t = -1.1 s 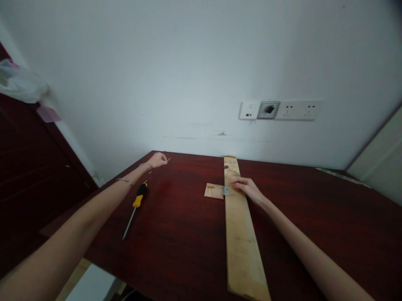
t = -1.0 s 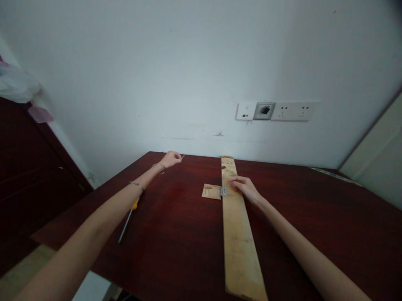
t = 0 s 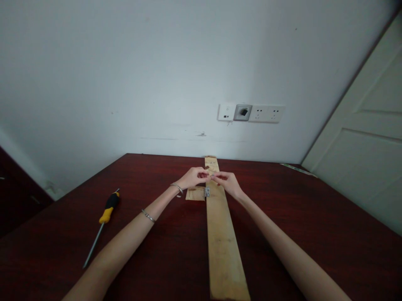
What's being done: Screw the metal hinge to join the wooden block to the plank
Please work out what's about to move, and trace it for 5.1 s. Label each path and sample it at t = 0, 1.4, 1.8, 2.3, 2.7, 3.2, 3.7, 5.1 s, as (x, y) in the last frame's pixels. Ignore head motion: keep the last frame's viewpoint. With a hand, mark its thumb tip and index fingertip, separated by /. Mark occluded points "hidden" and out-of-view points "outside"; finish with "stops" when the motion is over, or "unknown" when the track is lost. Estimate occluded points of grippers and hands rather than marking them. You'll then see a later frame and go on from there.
small metal screw: (209, 176) (208, 183) (204, 186) stops
left hand: (209, 180)/(209, 178) (196, 202)/(201, 187) (197, 202)/(201, 187) (197, 202)/(201, 186) (197, 202)/(201, 187) (197, 202)/(201, 187) (197, 202)/(200, 187) (197, 191)/(200, 178)
right hand: (212, 177)/(211, 178) (207, 183)/(207, 183) (205, 184)/(204, 185) (204, 186)/(202, 187) (204, 187)/(203, 187) (204, 187)/(202, 188) (206, 188)/(202, 186) (213, 183)/(209, 182)

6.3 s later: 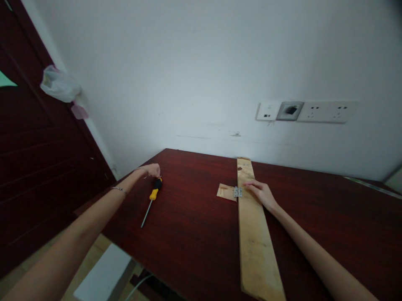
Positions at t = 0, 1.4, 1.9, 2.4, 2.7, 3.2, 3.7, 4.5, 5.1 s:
small metal screw: (160, 176) (245, 170) (250, 173) (249, 173) (248, 175) (247, 178) (245, 180) (235, 190) (236, 190)
left hand: (160, 179)/(156, 178) (244, 172)/(243, 173) (249, 175)/(248, 176) (247, 174)/(247, 175) (248, 176)/(248, 177) (245, 180)/(245, 179) (229, 202)/(234, 185) (231, 199)/(233, 186) (232, 198)/(233, 186)
right hand: (247, 186)/(243, 186) (251, 173)/(248, 172) (251, 172)/(249, 171) (250, 174)/(248, 173) (249, 176)/(248, 175) (248, 178)/(247, 178) (245, 180)/(246, 181) (236, 189)/(235, 189) (236, 190)/(235, 191)

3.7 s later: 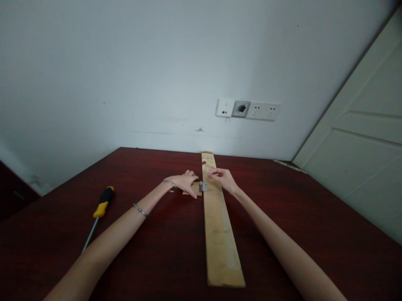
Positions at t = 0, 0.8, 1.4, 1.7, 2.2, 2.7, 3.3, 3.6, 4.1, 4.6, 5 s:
small metal screw: (209, 175) (200, 186) stops
left hand: (195, 199)/(199, 181) (197, 196)/(199, 182) (198, 194)/(199, 182) (198, 195)/(199, 182) (198, 196)/(198, 182) (198, 196)/(199, 182) (197, 198)/(199, 183) (197, 198)/(200, 183) (186, 169)/(184, 165) (117, 180)/(112, 174) (116, 195)/(108, 192)
right hand: (208, 175)/(209, 176) (201, 185)/(200, 185) (201, 187)/(200, 187) (201, 187)/(200, 187) (201, 188)/(201, 188) (205, 188)/(203, 185) (212, 182)/(209, 180) stops

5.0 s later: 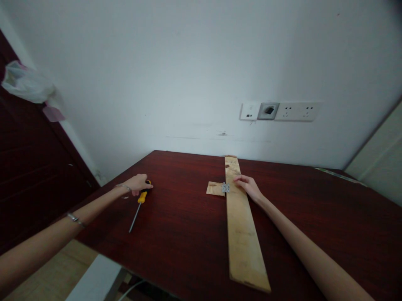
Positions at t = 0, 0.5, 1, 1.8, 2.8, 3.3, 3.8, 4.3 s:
yellow and black screwdriver: (142, 197) (142, 197) (169, 172) (234, 155) (239, 154) (233, 152) stops
left hand: (152, 187)/(147, 184) (150, 188)/(147, 186) (176, 165)/(175, 160) (239, 149)/(237, 135) (217, 173)/(225, 167) (218, 199)/(223, 182) stops
right hand: (237, 183)/(234, 181) (237, 183)/(234, 182) (237, 180)/(235, 180) (237, 155)/(240, 145) (237, 152)/(246, 134) (234, 150)/(245, 132) stops

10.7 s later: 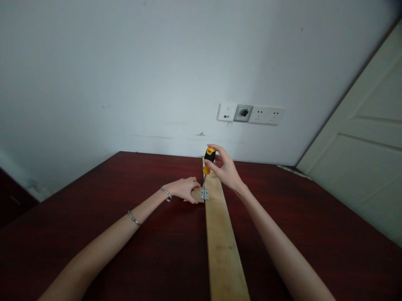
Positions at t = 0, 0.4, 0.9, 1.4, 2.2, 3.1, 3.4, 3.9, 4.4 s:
right hand: (208, 162)/(207, 146) (206, 160)/(208, 146) (207, 162)/(206, 146) (208, 161)/(205, 147) (208, 159)/(204, 148) (207, 164)/(202, 147) (203, 167)/(200, 151) (204, 168)/(202, 151) (206, 166)/(203, 147)

